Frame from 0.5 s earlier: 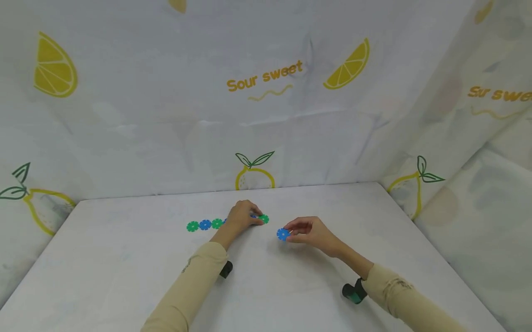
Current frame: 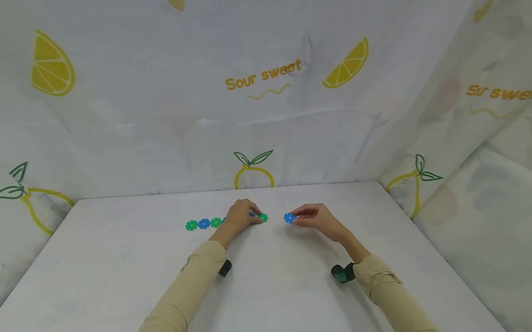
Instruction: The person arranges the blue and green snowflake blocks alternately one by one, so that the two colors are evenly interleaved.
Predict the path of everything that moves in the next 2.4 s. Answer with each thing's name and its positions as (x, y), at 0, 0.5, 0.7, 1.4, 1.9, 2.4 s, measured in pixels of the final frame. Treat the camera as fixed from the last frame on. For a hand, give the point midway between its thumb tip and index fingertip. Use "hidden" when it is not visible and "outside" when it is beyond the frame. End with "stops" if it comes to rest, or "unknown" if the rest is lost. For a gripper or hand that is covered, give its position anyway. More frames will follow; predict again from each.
blue snowflake block: (289, 218) (283, 217) (283, 216) (279, 217) (276, 216) (274, 216)
right hand: (299, 219) (292, 219) (292, 218) (289, 217) (285, 217) (282, 217)

